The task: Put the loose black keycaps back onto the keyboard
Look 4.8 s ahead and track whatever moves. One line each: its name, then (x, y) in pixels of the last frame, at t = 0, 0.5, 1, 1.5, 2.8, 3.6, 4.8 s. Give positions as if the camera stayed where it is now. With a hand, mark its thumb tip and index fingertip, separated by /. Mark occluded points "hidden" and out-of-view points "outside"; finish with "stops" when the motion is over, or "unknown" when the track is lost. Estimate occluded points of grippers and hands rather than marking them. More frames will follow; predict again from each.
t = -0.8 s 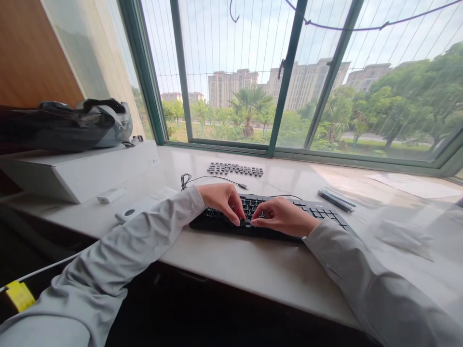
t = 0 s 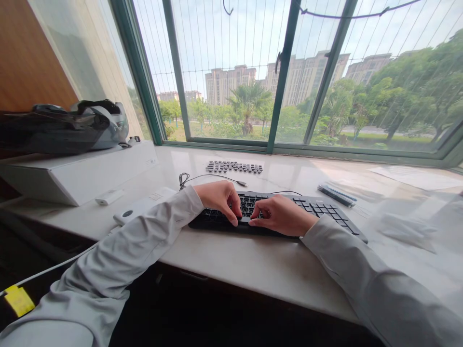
left hand: (237, 226)/(240, 218) (238, 223)/(239, 218) (238, 225)/(235, 218) (238, 225)/(237, 219) (235, 222)/(232, 216) (237, 222)/(232, 212) (234, 219)/(231, 209)
right hand: (250, 224)/(254, 221) (250, 224)/(256, 221) (251, 222)/(255, 222) (253, 222)/(256, 223) (250, 222)/(253, 220) (249, 221)/(256, 218) (252, 221)/(259, 213)

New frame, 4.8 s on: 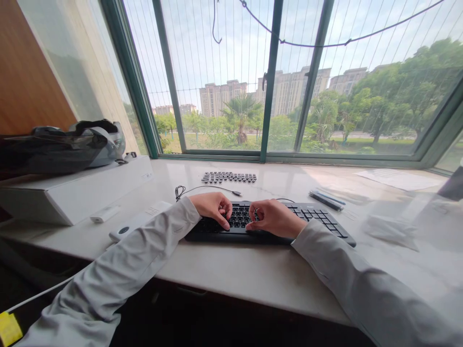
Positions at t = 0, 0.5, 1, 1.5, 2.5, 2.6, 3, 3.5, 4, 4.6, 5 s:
small black keycap: hidden hidden hidden hidden hidden (223, 178) (231, 189) (215, 229) stops
right hand: (246, 230)/(254, 222) (247, 231)/(256, 222) (248, 233)/(259, 225) (283, 202)/(278, 203) (273, 204)/(268, 205) (273, 205)/(268, 205) (269, 207)/(265, 209) (242, 226)/(242, 232) (240, 228)/(242, 234) stops

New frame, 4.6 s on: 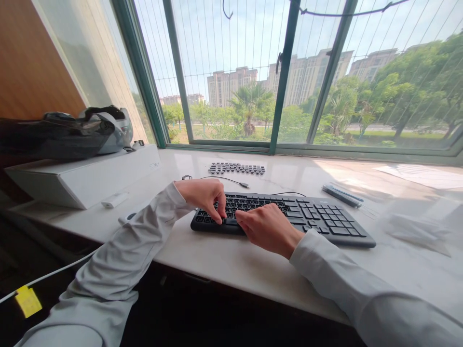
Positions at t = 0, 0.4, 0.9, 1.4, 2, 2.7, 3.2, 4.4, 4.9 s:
left hand: (222, 223)/(226, 219) (221, 224)/(225, 219) (223, 225)/(225, 220) (221, 224)/(222, 212) (221, 224)/(218, 205) (220, 192)/(210, 183) (213, 182)/(205, 187) (223, 183)/(210, 194) (221, 172)/(216, 173)
right hand: (246, 221)/(246, 227) (247, 222)/(246, 227) (241, 224)/(233, 222) (237, 228)/(224, 228) (239, 230)/(226, 227) (244, 213)/(230, 205) (229, 236)/(220, 221) (237, 241)/(228, 216) (238, 234)/(231, 215)

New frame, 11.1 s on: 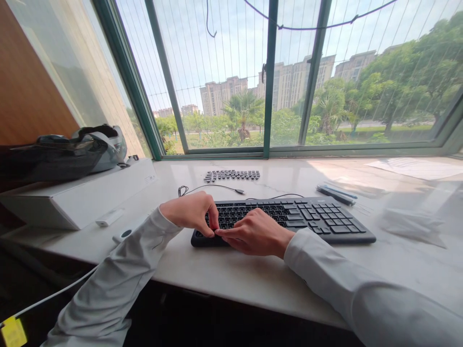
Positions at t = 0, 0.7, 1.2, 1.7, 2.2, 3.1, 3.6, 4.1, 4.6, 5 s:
small black keycap: hidden hidden hidden hidden hidden hidden (214, 178) (222, 180) (209, 230) (209, 231)
left hand: (212, 235)/(218, 233) (214, 237)/(218, 234) (216, 235)/(216, 229) (215, 238)/(213, 228) (216, 208)/(210, 203) (211, 181)/(212, 179) (216, 180)/(215, 180) (225, 184)/(223, 181) (208, 231)/(212, 226) (205, 235)/(210, 228)
right hand: (229, 237)/(218, 235) (229, 240)/(220, 239) (229, 238)/(221, 238) (228, 239)/(221, 240) (227, 232)/(217, 229) (227, 238)/(238, 241) (226, 238)/(236, 240) (228, 236)/(235, 239) (222, 241)/(233, 245) (221, 241)/(233, 246)

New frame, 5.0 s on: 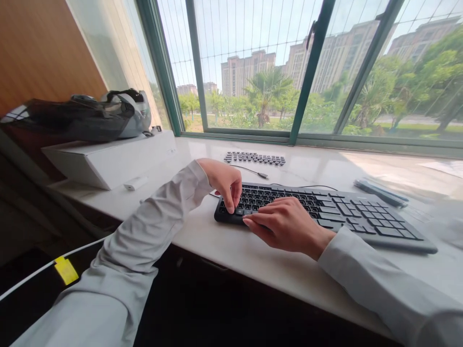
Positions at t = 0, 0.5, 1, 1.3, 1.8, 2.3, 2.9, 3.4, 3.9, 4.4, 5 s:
left hand: (231, 212)/(235, 207) (232, 214)/(232, 207) (232, 217)/(231, 206) (232, 217)/(232, 203) (231, 216)/(231, 202) (231, 219)/(231, 204) (235, 174)/(228, 167) (223, 163)/(224, 163) (223, 160)/(223, 162) (228, 159)/(230, 158) (234, 157)/(234, 157)
right hand: (249, 221)/(258, 229) (251, 223)/(239, 214) (251, 223)/(236, 212) (252, 223)/(237, 213) (251, 222)/(236, 213) (251, 221)/(235, 214) (246, 221)/(234, 207) (245, 225)/(236, 214) (259, 211)/(257, 211) (263, 210)/(262, 211) (262, 212)/(264, 214)

